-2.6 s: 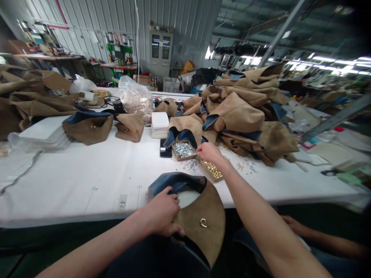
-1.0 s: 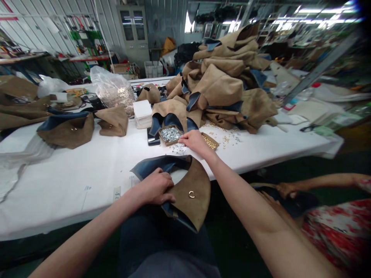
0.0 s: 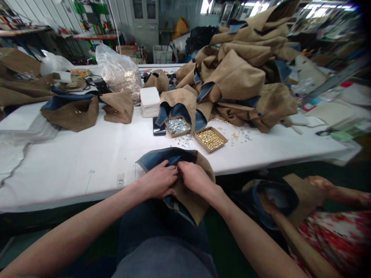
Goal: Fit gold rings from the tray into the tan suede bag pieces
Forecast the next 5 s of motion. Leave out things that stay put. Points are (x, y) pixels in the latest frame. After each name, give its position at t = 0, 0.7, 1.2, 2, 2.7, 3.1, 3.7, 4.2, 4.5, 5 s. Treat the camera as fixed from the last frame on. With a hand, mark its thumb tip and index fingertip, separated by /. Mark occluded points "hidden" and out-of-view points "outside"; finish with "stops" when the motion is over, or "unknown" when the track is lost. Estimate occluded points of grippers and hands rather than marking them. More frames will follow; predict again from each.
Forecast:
tan suede bag piece with blue lining and gold ring: (183, 182) (187, 181) (180, 183) (179, 184) (179, 182) (176, 181) (174, 181) (175, 182) (174, 181) (171, 183)
left hand: (177, 195)/(176, 182) (181, 190)/(169, 180) (169, 197)/(169, 185) (164, 201)/(168, 181) (164, 197)/(159, 182) (162, 193)/(162, 182) (158, 190)/(158, 184) (159, 190)/(158, 184) (159, 194)/(160, 183) (159, 192)/(162, 181)
right hand: (183, 170)/(180, 171) (190, 174)/(186, 176) (185, 168)/(180, 168) (181, 167)/(180, 171) (172, 169)/(165, 170) (167, 172)/(163, 174) (165, 171)/(165, 171) (166, 172)/(167, 171) (169, 166)/(173, 166) (166, 159)/(159, 143)

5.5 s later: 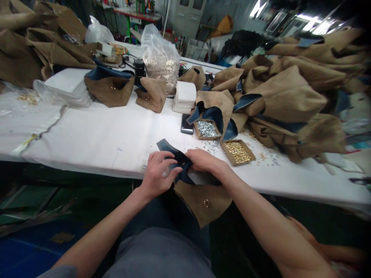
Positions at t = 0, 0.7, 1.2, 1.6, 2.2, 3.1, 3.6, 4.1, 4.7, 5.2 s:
tan suede bag piece with blue lining and gold ring: (200, 185) (208, 195) (247, 221) (271, 234) (258, 231) (229, 203) (235, 204) (235, 208) (241, 214) (252, 235)
left hand: (179, 168)/(177, 164) (173, 168)/(177, 166) (248, 241)/(234, 185) (266, 272)/(263, 202) (239, 242)/(254, 206) (298, 161)/(271, 165) (246, 159)/(241, 152) (247, 155)/(243, 149) (250, 159)/(249, 161) (245, 191)/(244, 189)
right hand: (191, 169)/(189, 163) (211, 174)/(204, 173) (251, 187)/(244, 184) (282, 210)/(275, 200) (248, 200)/(235, 189) (240, 183)/(238, 178) (244, 186)/(242, 180) (243, 187)/(240, 181) (251, 190)/(247, 186) (253, 203)/(249, 197)

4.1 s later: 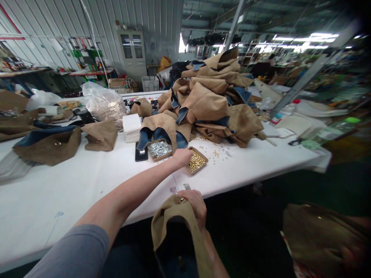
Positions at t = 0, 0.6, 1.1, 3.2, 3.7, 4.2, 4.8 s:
tan suede bag piece with blue lining and gold ring: (179, 233) (181, 240) (183, 268) (176, 246) (167, 218) (162, 226) (165, 228)
left hand: (193, 162)/(189, 158) (183, 170)/(185, 171) (173, 211)/(176, 207) (157, 228)/(156, 200) (122, 205)/(124, 196) (141, 231)/(144, 225) (145, 259)/(156, 260)
right hand: (183, 202)/(180, 197) (188, 204)/(184, 201) (183, 222)/(177, 217) (172, 205)/(165, 202) (157, 188)/(157, 187) (157, 188)/(160, 186) (163, 187)/(165, 182)

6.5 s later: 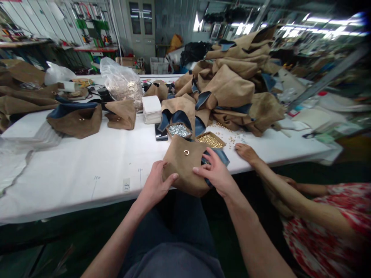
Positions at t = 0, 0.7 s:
left hand: (175, 174)/(169, 163) (177, 159)/(177, 172)
right hand: (194, 167)/(206, 147) (192, 167)/(187, 166)

